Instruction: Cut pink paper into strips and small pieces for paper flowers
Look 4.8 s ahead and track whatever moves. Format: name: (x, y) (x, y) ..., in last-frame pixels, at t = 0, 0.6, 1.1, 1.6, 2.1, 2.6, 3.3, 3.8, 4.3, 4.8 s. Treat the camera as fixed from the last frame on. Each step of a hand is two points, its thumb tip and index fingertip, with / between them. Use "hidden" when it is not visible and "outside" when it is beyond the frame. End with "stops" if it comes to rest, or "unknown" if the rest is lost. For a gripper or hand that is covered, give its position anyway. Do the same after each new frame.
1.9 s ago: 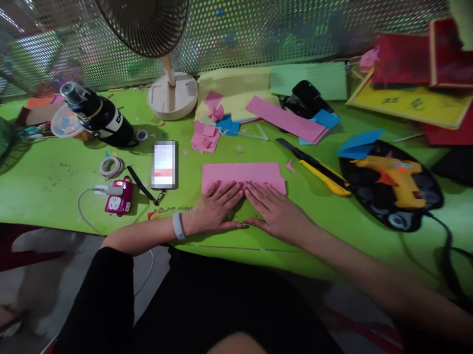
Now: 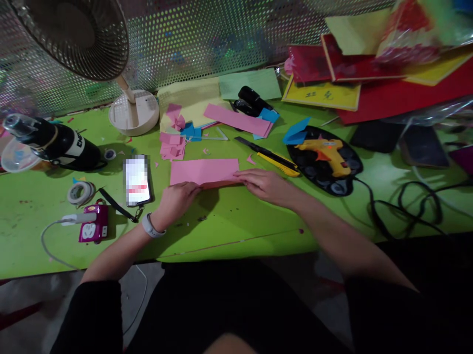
folded pink paper sheet: (205, 173) (206, 174) (206, 175) (206, 186) (208, 185) (209, 186) (207, 186) (208, 188) (207, 186) (206, 182)
left hand: (199, 188)/(196, 193) (198, 187)/(194, 194) (197, 188)/(196, 193) (205, 205)/(204, 206) (223, 235)/(218, 196) (224, 241)/(221, 204) (224, 240)/(218, 200) (223, 240)/(220, 204) (224, 240)/(214, 198) (220, 234)/(213, 192)
right hand: (245, 182)/(232, 181) (242, 185)/(233, 181) (238, 186)/(231, 181) (233, 204)/(222, 196) (229, 187)/(224, 174) (224, 221)/(213, 195) (224, 223)/(216, 192) (225, 223)/(215, 194) (223, 223)/(215, 193) (220, 220)/(213, 187)

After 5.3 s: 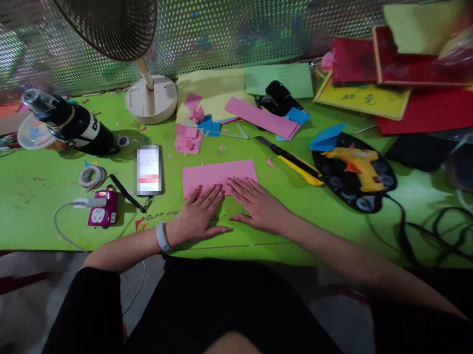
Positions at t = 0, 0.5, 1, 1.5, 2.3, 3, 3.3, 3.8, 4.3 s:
folded pink paper sheet: (220, 178) (219, 182) (219, 182) (221, 181) (220, 178) (218, 168) (210, 168) stops
yellow and black utility knife: (292, 162) (292, 162) (292, 162) (292, 162) (292, 162) (292, 162) (290, 159) (273, 166) (276, 179)
left hand: (230, 234)/(227, 190) (205, 237)/(201, 194) (205, 237)/(202, 194) (201, 232)/(202, 192) (215, 197)/(198, 202) (204, 175)/(204, 166) (220, 186)/(220, 160) (224, 199)/(225, 167) (225, 199)/(227, 169)
right hand: (229, 220)/(227, 184) (252, 216)/(246, 181) (209, 202)/(229, 202) unknown

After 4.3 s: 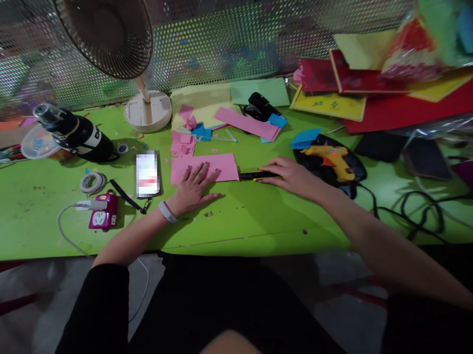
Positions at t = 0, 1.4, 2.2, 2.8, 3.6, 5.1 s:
folded pink paper sheet: (205, 169) (205, 168) (205, 168) (206, 167) (218, 164) (218, 163)
yellow and black utility knife: (264, 175) (268, 183) (267, 182) (263, 185) (275, 179) (255, 181)
left hand: (220, 197)/(221, 170) (220, 200)/(222, 170) (220, 200)/(222, 170) (221, 201)/(222, 169) (237, 198)/(234, 163) (224, 202)/(220, 166)
right hand: (261, 179)/(255, 172) (268, 187)/(262, 181) (264, 188)/(265, 181) (263, 191)/(257, 183) (274, 185)/(266, 177) (256, 188)/(250, 180)

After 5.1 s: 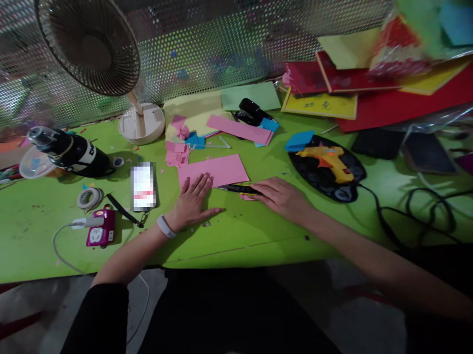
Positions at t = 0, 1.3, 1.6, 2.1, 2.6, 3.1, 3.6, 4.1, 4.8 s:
yellow and black utility knife: (250, 190) (244, 183) (244, 187) (240, 186) (235, 187) (234, 189) (234, 190) (227, 190) (218, 192)
left hand: (222, 211)/(215, 175) (183, 186)/(203, 175) (183, 187)/(203, 176) (190, 178)/(195, 176) (193, 182)/(192, 182) stops
right hand: (253, 194)/(246, 186) (250, 190)/(245, 181) (250, 193)/(244, 186) (244, 193)/(237, 186) (241, 193)/(233, 185) (241, 195)/(233, 188) (238, 196)/(229, 188) (232, 196)/(225, 190) (220, 200)/(214, 194)

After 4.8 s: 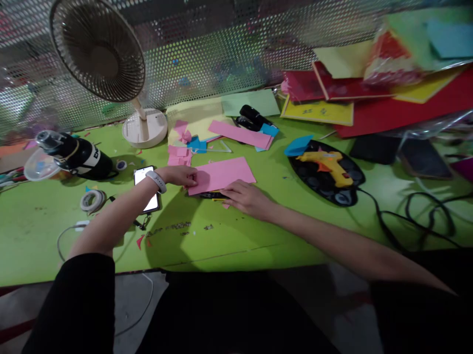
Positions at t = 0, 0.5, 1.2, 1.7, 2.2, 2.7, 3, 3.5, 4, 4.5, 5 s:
folded pink paper sheet: (221, 175) (220, 175) (223, 176) (216, 177) (225, 191) (226, 192) (224, 194) (226, 195) (225, 195) (224, 194) (221, 192)
yellow and black utility knife: (220, 196) (270, 154) (268, 161) stops
left hand: (194, 186)/(192, 185) (201, 189)/(199, 176) (205, 189)/(197, 184) (194, 153)/(196, 149) (215, 200)/(219, 184) (202, 195)/(203, 185) (233, 229)/(230, 194) (239, 237)/(234, 197) (239, 234)/(231, 195) (238, 233)/(230, 194) (237, 231)/(230, 193)
right hand: (222, 204)/(216, 198) (268, 158)/(267, 153) unknown

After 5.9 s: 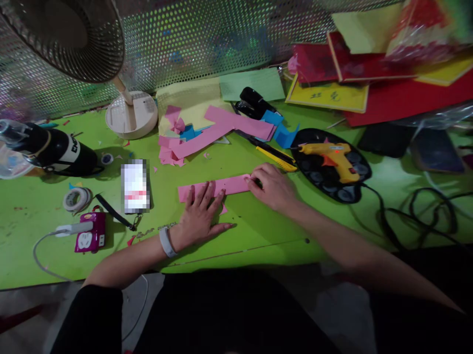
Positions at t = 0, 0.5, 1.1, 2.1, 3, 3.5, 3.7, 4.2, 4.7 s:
folded pink paper sheet: (215, 187) (216, 186) (215, 188) (216, 188) (214, 188) (207, 186) (208, 175) (207, 171) (207, 170)
yellow and black utility knife: (271, 152) (271, 152) (271, 152) (271, 152) (271, 152) (271, 152) (271, 152) (264, 157) (277, 172)
left hand: (232, 229)/(225, 190) (230, 230)/(223, 189) (206, 239)/(194, 195) (200, 238)/(190, 197) (206, 199)/(191, 205) (192, 186)/(182, 195) (219, 194)/(215, 168) (229, 205)/(220, 169) (226, 202)/(219, 166)
right hand: (245, 179)/(251, 185) (219, 222)/(210, 191) (247, 219)/(247, 182) (250, 193)/(275, 192) (226, 198)/(242, 197) (222, 192)/(233, 196) (226, 170)/(232, 173) (263, 162)/(259, 154) (272, 179)/(269, 163)

